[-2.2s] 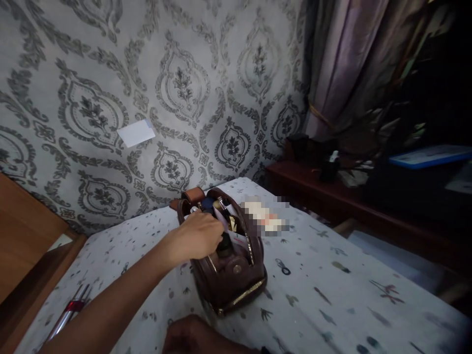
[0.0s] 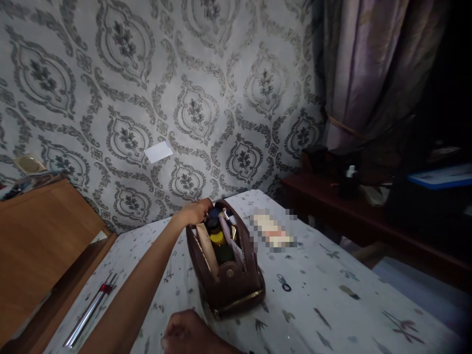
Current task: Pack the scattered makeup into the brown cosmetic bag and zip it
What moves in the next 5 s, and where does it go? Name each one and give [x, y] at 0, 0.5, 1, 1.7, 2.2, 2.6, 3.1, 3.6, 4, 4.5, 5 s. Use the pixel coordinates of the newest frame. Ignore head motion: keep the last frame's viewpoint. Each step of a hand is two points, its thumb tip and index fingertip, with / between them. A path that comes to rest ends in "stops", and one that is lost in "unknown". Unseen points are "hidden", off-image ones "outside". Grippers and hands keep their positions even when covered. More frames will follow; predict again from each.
silver bottle with red band: [91, 310] [91, 310] [91, 310] [94, 299] [97, 299] [114, 289] [152, 311] [153, 313] [149, 316] [151, 313] [145, 319]
left hand: [204, 217]/[210, 216] [199, 218]/[204, 221] [194, 208]/[202, 208] [102, 300]/[103, 291] [95, 309]/[98, 298] [120, 288]/[121, 277] [152, 302]/[161, 288] [144, 285]/[155, 275] [140, 282]/[150, 275] [134, 281]/[147, 282] [133, 280]/[146, 281]
right hand: [163, 349]/[167, 343] [155, 348]/[167, 343] [152, 352]/[167, 347] outside unknown

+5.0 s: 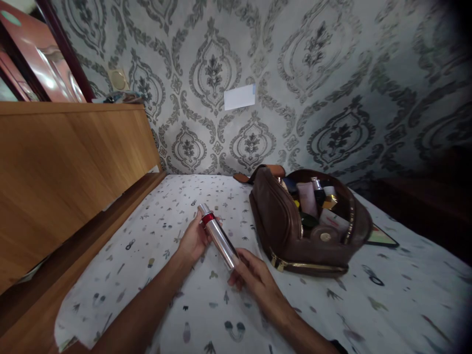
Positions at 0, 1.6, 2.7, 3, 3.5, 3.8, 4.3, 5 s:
silver bottle with red band: [220, 239] [226, 225] [269, 234] [267, 233] [274, 229] [287, 212] [328, 202] [453, 235]
left hand: [202, 207]/[211, 213] [204, 208]/[210, 213] [230, 218]/[228, 215] [231, 221]/[229, 219] [235, 217]/[228, 214] [243, 199]/[231, 192] [261, 191]/[244, 180] [297, 220]/[283, 204]
right hand: [230, 255]/[223, 256] [237, 262]/[236, 255] [262, 239]/[241, 248] [255, 237]/[236, 243] [260, 235]/[240, 243] [271, 237]/[243, 242] [274, 233]/[247, 236] [282, 234]/[249, 227]

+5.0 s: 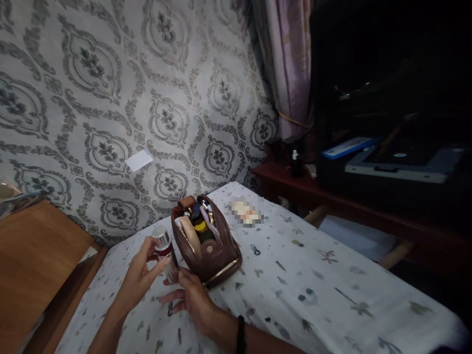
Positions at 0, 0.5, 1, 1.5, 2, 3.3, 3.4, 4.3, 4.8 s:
silver bottle with red band: [167, 258] [182, 244] [198, 219] [205, 219] [206, 230] [207, 228] [206, 227] [202, 227] [199, 227]
left hand: [170, 257]/[166, 246] [173, 245]/[179, 230] [186, 216]/[197, 207] [193, 216]/[205, 214] [193, 225]/[208, 224] [186, 216]/[196, 209] [187, 217]/[198, 210] unknown
right hand: [178, 267]/[168, 271] [176, 267]/[166, 279] [176, 267]/[167, 287] [177, 267]/[168, 287] [176, 267]/[168, 287] [175, 268]/[167, 288] [175, 268]/[167, 288] [175, 267]/[168, 288] [171, 274]/[165, 291]

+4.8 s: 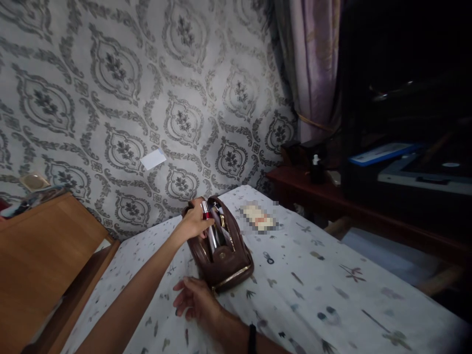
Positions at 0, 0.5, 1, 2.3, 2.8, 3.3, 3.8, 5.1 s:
left hand: [213, 221]/[207, 205] [210, 215]/[208, 210] [204, 209]/[203, 210] [206, 199]/[202, 197] [205, 214]/[204, 212] [206, 215]/[208, 209] [202, 237]/[210, 232] [177, 220]/[182, 213]
right hand: [181, 274]/[174, 291] [199, 288]/[193, 296] [222, 260]/[211, 250] [229, 263]/[215, 251] [230, 260]/[217, 248] [231, 260]/[217, 246] [230, 261]/[216, 245] [236, 205]/[226, 205]

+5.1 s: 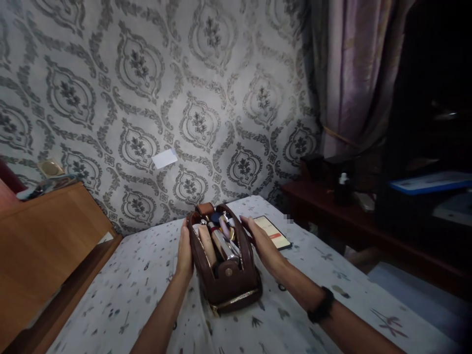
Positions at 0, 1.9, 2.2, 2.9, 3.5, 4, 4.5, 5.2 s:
left hand: [183, 225]/[188, 218] [201, 203]/[202, 206] [202, 203]/[203, 207] [199, 202]/[202, 206] [202, 205]/[200, 200] [204, 202]/[202, 203] [202, 196]/[203, 201] [206, 204]/[207, 204]
right hand: [249, 218]/[236, 215] [207, 198]/[207, 198] [207, 198]/[206, 198] [209, 197]/[208, 198] [210, 195]/[209, 196] [209, 194]/[209, 197] [207, 195]/[208, 197] unknown

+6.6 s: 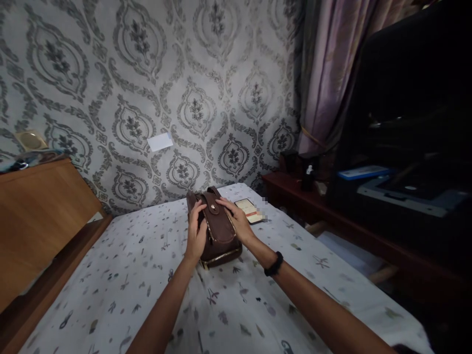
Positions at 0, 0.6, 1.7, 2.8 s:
left hand: [204, 216]/[206, 206] [212, 231]/[209, 210] [212, 230]/[202, 211] [198, 197]/[201, 196]
right hand: [221, 207]/[214, 201] [225, 214]/[217, 206] [224, 223]/[227, 205] [208, 190]/[206, 188]

